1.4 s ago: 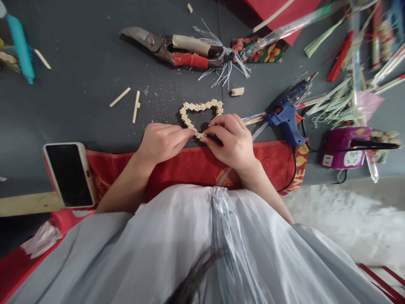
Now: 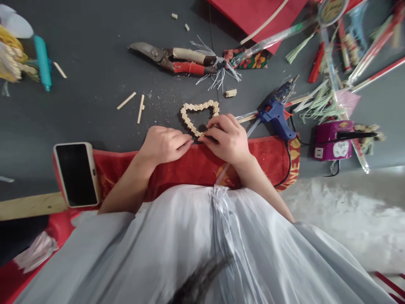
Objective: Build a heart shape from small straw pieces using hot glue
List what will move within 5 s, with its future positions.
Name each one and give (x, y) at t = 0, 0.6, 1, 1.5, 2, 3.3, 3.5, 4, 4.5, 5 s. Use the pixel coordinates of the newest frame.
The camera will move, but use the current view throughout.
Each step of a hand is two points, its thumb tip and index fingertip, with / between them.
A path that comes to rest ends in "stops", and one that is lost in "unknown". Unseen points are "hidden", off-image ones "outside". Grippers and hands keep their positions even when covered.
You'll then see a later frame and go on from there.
blue hot glue gun: (277, 111) (277, 111) (277, 111) (277, 111) (277, 111) (333, 108) (285, 142) (236, 149) stops
left hand: (190, 139)/(183, 142) (187, 136)/(181, 140) (188, 134)/(193, 124) (191, 132)/(194, 122) stops
right hand: (200, 135)/(205, 138) (199, 135)/(204, 138) (199, 136)/(204, 137) (205, 137)/(207, 136) (202, 142)/(206, 138) (311, 123)/(287, 123) (270, 146)/(263, 152) (225, 148)/(227, 162) stops

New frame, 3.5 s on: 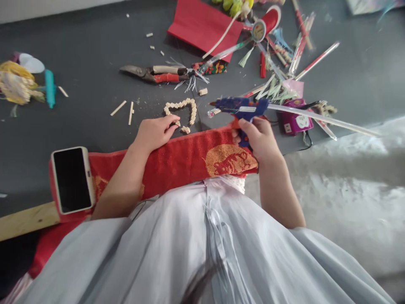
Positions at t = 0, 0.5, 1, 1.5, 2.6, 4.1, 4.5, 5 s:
blue hot glue gun: (244, 110) (210, 125) (210, 123) (211, 123) (256, 102) (237, 110) stops
right hand: (236, 119)/(237, 129) (203, 128)/(209, 144) (203, 129)/(209, 143) (204, 129)/(211, 144) (249, 120)/(251, 107) (191, 133)/(186, 132) (191, 129)/(187, 131) (189, 127)/(187, 130)

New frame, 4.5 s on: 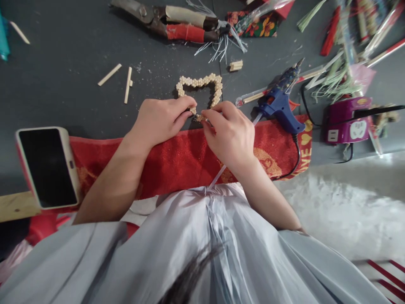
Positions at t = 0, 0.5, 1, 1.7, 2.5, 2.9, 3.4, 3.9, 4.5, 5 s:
left hand: (190, 114)/(194, 108) (190, 114)/(194, 108) (190, 113)/(195, 110) (191, 112)/(195, 108) (191, 113)/(197, 109) (192, 112)/(197, 109) (191, 113)/(197, 109) (181, 108)/(188, 101) (162, 102)/(175, 98) (165, 102)/(178, 93)
right hand: (208, 120)/(201, 121) (206, 117)/(202, 121) (205, 116)/(200, 120) (203, 116)/(200, 118) (201, 116)/(199, 117) (201, 117)/(200, 117) (200, 117)/(200, 116) (203, 122)/(202, 115) stops

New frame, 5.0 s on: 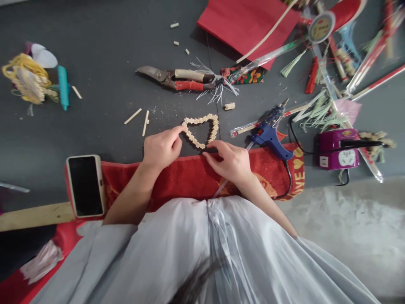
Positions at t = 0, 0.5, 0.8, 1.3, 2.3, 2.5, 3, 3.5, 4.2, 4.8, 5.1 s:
left hand: (174, 135)/(185, 127) (184, 144)/(193, 142) (188, 144)/(195, 137) (191, 144)/(197, 139) (193, 142)/(197, 139) (193, 142)/(198, 138) (193, 143)/(198, 138) (180, 140)/(190, 138) (191, 148)/(200, 147) (196, 150)/(203, 146) (196, 151)/(203, 148)
right hand: (206, 151)/(207, 147) (205, 150)/(206, 145) (202, 151)/(204, 145) (199, 147)/(201, 147) (199, 147)/(200, 146) (199, 148)/(200, 145) (200, 147)/(201, 144) (204, 150)/(204, 141) (208, 149)/(205, 143) (221, 144)/(213, 137) (219, 142)/(209, 136)

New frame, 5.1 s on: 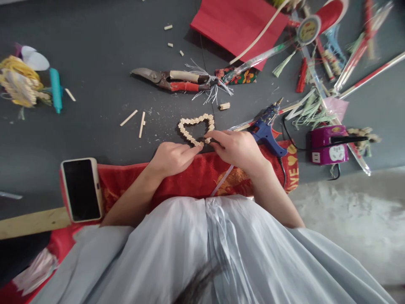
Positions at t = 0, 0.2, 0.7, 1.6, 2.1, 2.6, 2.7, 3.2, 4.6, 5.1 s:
left hand: (193, 151)/(200, 148) (193, 150)/(198, 148) (193, 150)/(198, 145) (193, 149)/(198, 146) (192, 149)/(198, 145) (191, 148)/(197, 146) (191, 149)/(198, 146) (199, 147)/(205, 138) (262, 92)/(257, 102) (239, 45)/(231, 58)
right hand: (215, 142)/(206, 136) (221, 139)/(211, 126) (210, 142)/(207, 140) (207, 141)/(204, 142) (222, 137)/(226, 141) (384, 76)/(372, 90) (370, 77)/(361, 90) (387, 69)/(377, 82) (387, 70)/(371, 81) (303, 90)/(294, 97)

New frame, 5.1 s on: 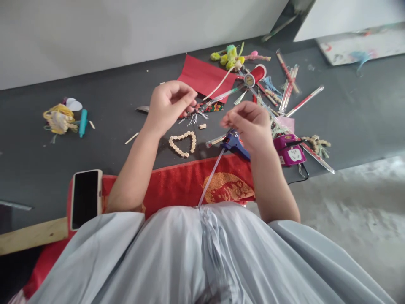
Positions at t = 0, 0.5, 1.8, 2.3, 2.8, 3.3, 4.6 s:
pruning shears with red and white handles: (143, 109) (143, 109) hidden (117, 85) (63, 130) (33, 155) hidden
small bundle of straw pieces: (202, 127) (202, 127) (197, 117) hidden hidden hidden hidden
floral fabric piece with white tassel: (211, 107) (211, 107) hidden (117, 121) stops
left hand: (195, 93)/(195, 99) (188, 123)/(189, 124) unknown

